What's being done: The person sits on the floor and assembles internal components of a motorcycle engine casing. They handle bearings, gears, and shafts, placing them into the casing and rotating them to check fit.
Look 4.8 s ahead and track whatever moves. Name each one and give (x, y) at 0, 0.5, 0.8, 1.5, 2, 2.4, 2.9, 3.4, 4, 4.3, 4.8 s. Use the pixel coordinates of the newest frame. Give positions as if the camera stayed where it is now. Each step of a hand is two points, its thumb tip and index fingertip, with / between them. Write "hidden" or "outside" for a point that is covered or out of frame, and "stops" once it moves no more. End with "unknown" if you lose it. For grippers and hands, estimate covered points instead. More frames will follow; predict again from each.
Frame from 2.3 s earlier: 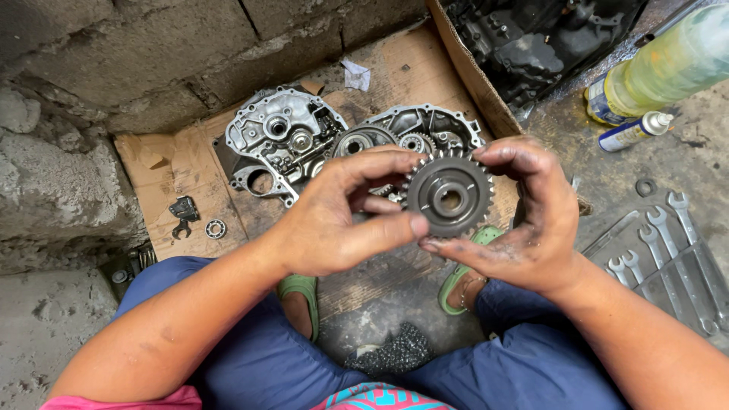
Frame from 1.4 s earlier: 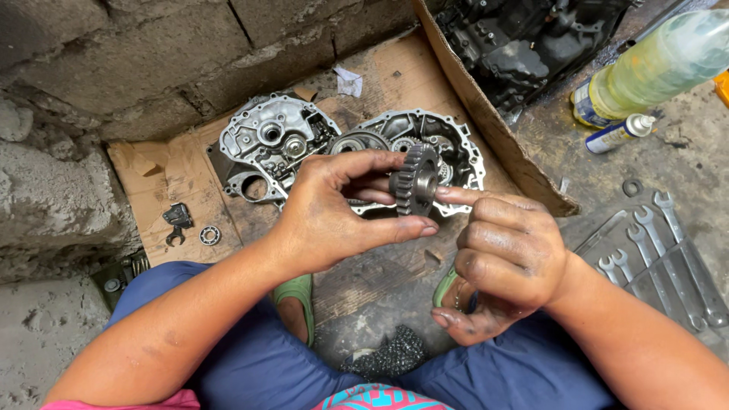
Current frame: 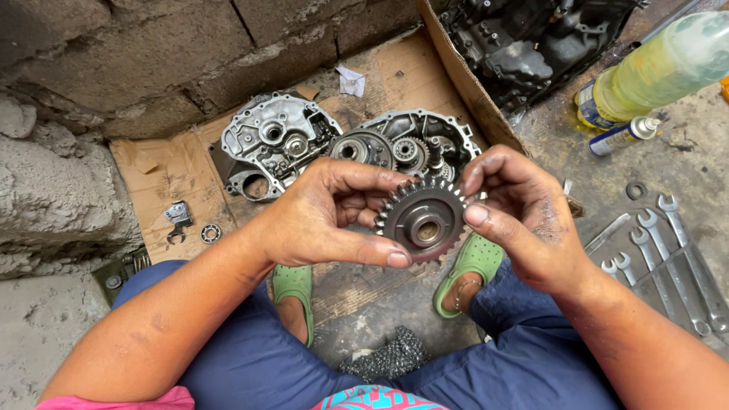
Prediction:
small steel spur gear: (424, 221) (429, 227) (432, 232) (413, 219) (420, 204) (423, 202) (411, 209) (427, 196) (437, 220) (361, 76) (163, 194)
left hand: (389, 255)/(415, 187) (404, 280)/(423, 198) (416, 289)/(424, 203) (413, 210)/(406, 210) (425, 242)/(412, 186) (427, 243)/(414, 188) (419, 225)/(410, 201) (423, 233)/(429, 182) (414, 229)/(437, 191) (343, 89)/(358, 89) (180, 194)/(160, 192)
right hand: (473, 213)/(477, 194) (470, 211)/(457, 202) (467, 210)/(458, 199) (429, 309)/(442, 285) (542, 274)/(512, 248) (539, 308)/(517, 261) (457, 357)/(462, 303) (546, 200)/(528, 202) (445, 250)/(481, 182) (465, 165)/(492, 93) (459, 201)/(474, 158)

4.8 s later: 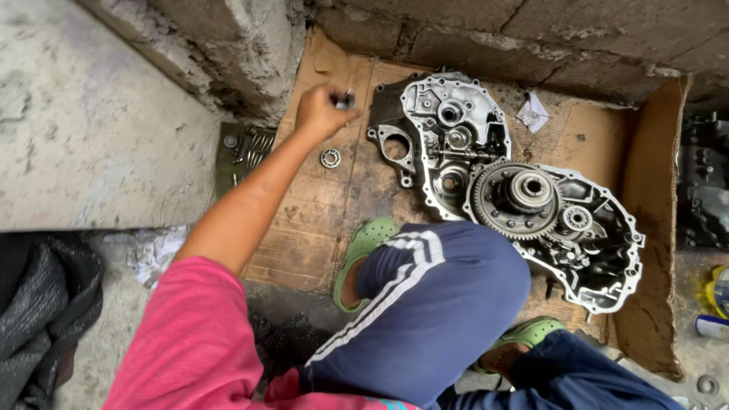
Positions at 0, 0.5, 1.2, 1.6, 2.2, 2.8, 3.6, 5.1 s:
small steel spur gear: (343, 100) (344, 117) (345, 135) stops
splined transmission shaft with gears: (601, 256) (601, 256) (601, 256) (601, 256) (601, 256) hidden hidden (549, 251)
left hand: (360, 111)/(344, 98) (347, 137)/(348, 128) (308, 149)/(299, 143) (322, 149)/(308, 136) (602, 224)/(623, 193) (560, 228)/(554, 222) (545, 217)/(540, 208) (523, 239)/(521, 236)
right hand: (639, 306)/(692, 283) (594, 293)/(620, 272) (599, 271)/(619, 248) (630, 260)/(655, 245) (647, 242)/(627, 248) (649, 246)/(621, 244) (650, 246)/(626, 242) (628, 250)/(614, 252)

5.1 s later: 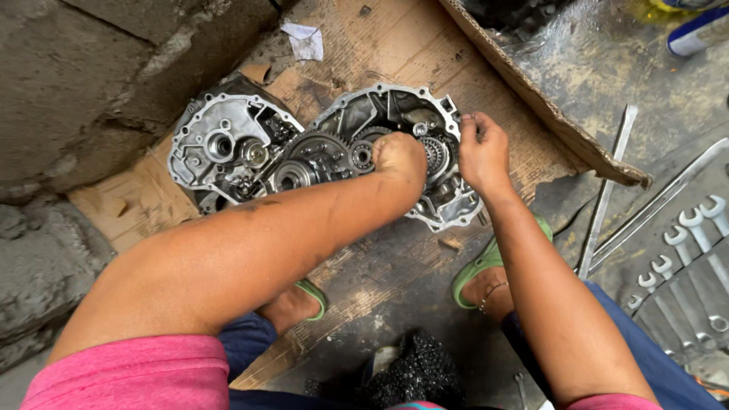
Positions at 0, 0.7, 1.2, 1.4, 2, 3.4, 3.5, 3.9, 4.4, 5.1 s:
splined transmission shaft with gears: (428, 156) (432, 156) (427, 159) (427, 159) (438, 156) (411, 161) stops
left hand: (400, 167)/(398, 164) (400, 171)/(401, 170) (387, 181)/(382, 173) (396, 165)/(395, 162) (405, 157)/(404, 153) (404, 218)/(383, 193) (405, 216)/(384, 193) (407, 218)/(384, 197) (406, 220)/(381, 188) (393, 215)/(380, 184)
right hand: (464, 109)/(465, 114) (465, 110)/(463, 119) (463, 110)/(462, 116) (463, 107)/(464, 111) (462, 105)/(462, 113) (443, 217)/(452, 179) (437, 215)/(448, 173) (438, 214)/(447, 171) (432, 211)/(447, 170) (429, 214)/(446, 171)

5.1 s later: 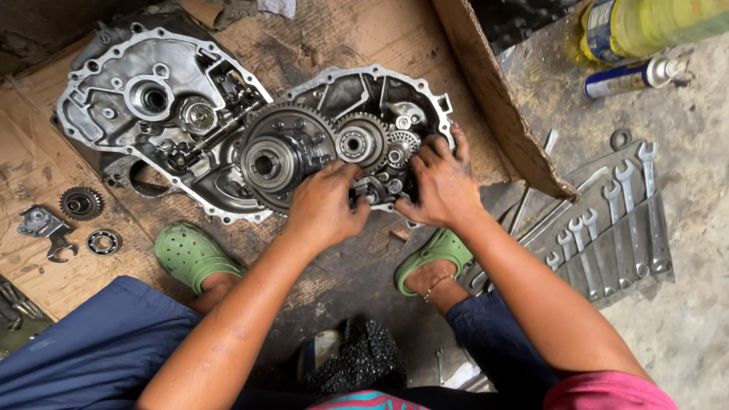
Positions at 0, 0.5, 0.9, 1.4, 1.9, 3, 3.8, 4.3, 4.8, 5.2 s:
left hand: (369, 203)/(357, 169) (371, 207)/(356, 173) (370, 206)/(361, 172) (354, 191)/(361, 174) (354, 189)/(363, 171) (354, 181)/(362, 165) (340, 171)/(352, 157) (342, 170)/(352, 156) (348, 175)/(354, 164) (344, 176)/(347, 159)
right hand: (398, 205)/(418, 163) (396, 202)/(415, 163) (397, 204)/(418, 170) (395, 201)/(416, 169) (393, 201)/(416, 166) (400, 196)/(417, 168) (394, 189)/(414, 164) stops

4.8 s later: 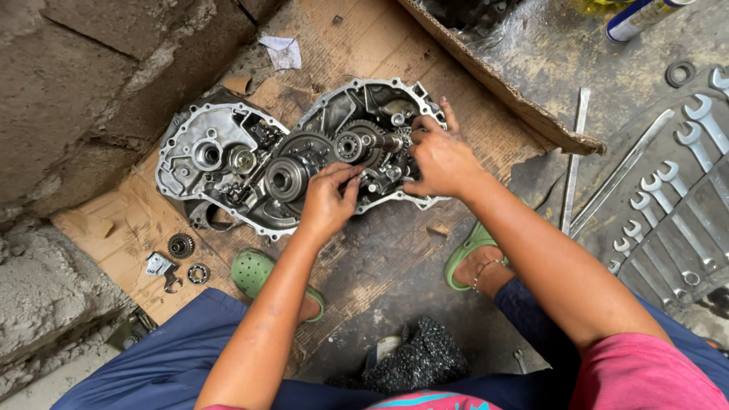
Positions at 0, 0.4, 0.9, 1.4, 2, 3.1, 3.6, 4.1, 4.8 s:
left hand: (357, 180)/(361, 170) (359, 183)/(359, 168) (360, 183)/(352, 199) (360, 185)/(355, 207) (368, 192)/(363, 211) (372, 197)/(364, 195) (364, 187)/(360, 183) (369, 188)/(354, 192) (363, 196)/(366, 206)
right hand: (408, 190)/(423, 163) (406, 188)/(418, 158) (404, 190)/(418, 155) (406, 190)/(423, 160) (404, 195)/(420, 165) (405, 192)/(420, 159) (410, 193)/(424, 162) (416, 200)/(429, 155) (421, 219)/(427, 170)

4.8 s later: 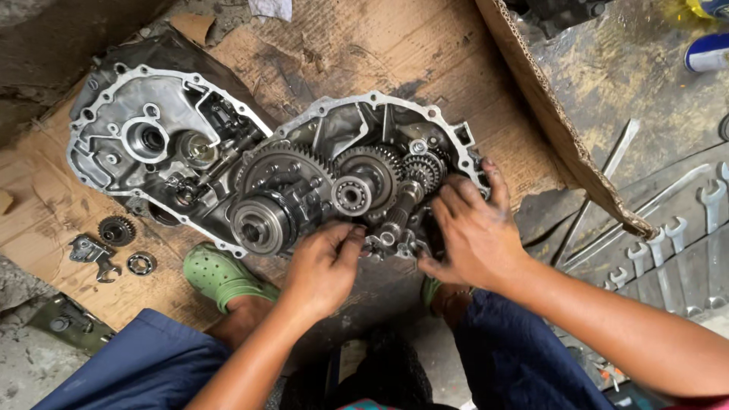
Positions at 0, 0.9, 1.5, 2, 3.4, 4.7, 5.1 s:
splined transmission shaft with gears: (408, 198) (408, 198) (408, 198) (408, 198) (420, 189) (421, 174) hidden
left hand: (359, 232)/(359, 237) (356, 248)/(354, 218) (348, 256)/(350, 238) (349, 257)/(355, 238) (379, 223)/(378, 207) (389, 220)/(379, 190) (403, 205)/(403, 190)
right hand: (423, 261)/(442, 201) (410, 248)/(434, 203) (413, 244)/(438, 193) (421, 245)/(437, 203) (474, 244)/(497, 222) (417, 243)/(420, 199) (414, 242)/(421, 190)

